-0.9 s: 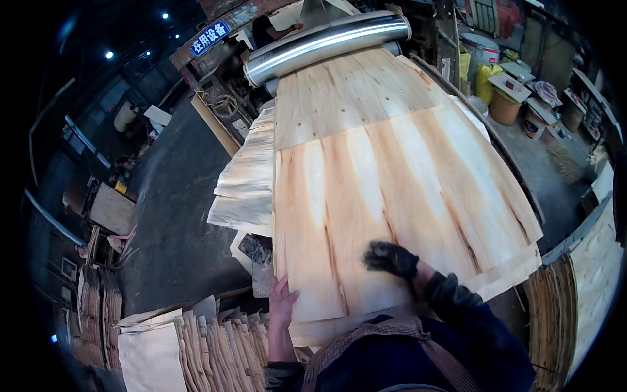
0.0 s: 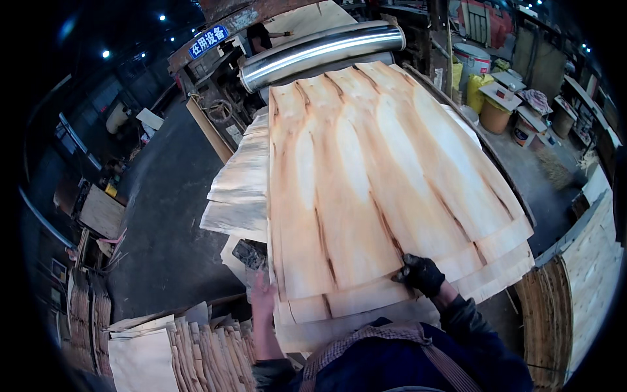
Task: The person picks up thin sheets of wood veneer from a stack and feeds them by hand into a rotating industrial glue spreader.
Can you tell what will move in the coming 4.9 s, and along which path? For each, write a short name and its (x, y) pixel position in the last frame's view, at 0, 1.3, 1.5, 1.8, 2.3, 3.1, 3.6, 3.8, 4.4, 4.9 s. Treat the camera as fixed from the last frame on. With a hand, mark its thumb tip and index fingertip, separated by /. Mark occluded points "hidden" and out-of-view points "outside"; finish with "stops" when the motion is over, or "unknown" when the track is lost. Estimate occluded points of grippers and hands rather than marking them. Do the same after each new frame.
veneer sheet with brown stripes and dark streaks: (367, 162) (346, 109) (309, 70) (352, 127) (348, 110) (324, 72) hidden hidden hidden hidden
veneer sheet with orange stripes: (392, 292) (392, 292) (392, 292) (392, 292) (392, 292) (392, 292) (361, 155) (361, 134) (322, 93) (322, 93)
knotty beige veneer sheet: hidden (382, 298) (382, 298) (382, 298) (382, 298) (382, 298) (382, 298) (382, 298) (382, 298) (348, 217)
right hand: (408, 257)/(406, 265) (421, 131)/(413, 127) (449, 82)/(431, 72) (394, 183)/(387, 180) (352, 168)/(348, 169) (425, 267)/(416, 270) (413, 236)/(407, 243) (394, 197)/(393, 200) (397, 278)/(387, 273) (434, 309)/(420, 317)

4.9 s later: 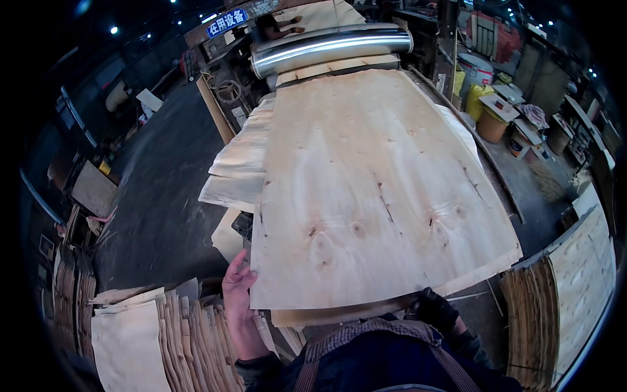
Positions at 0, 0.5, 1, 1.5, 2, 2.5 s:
knotty beige veneer sheet: (362, 176) (377, 130) (359, 84) (359, 84) hidden hidden
pale veneer sheet with small knots: hidden (376, 266) (376, 266) (368, 190) (373, 162) (356, 117)
left hand: (256, 274)/(247, 251) (287, 291)/(268, 277) (283, 292)/(269, 282) (268, 280)/(258, 257) (262, 263)/(252, 248) (289, 284)/(270, 272)
right hand: (429, 289)/(415, 296) (391, 209)/(389, 213) (371, 216)/(365, 215) (416, 298)/(401, 303) (411, 248)/(404, 254) (376, 178)/(374, 177)

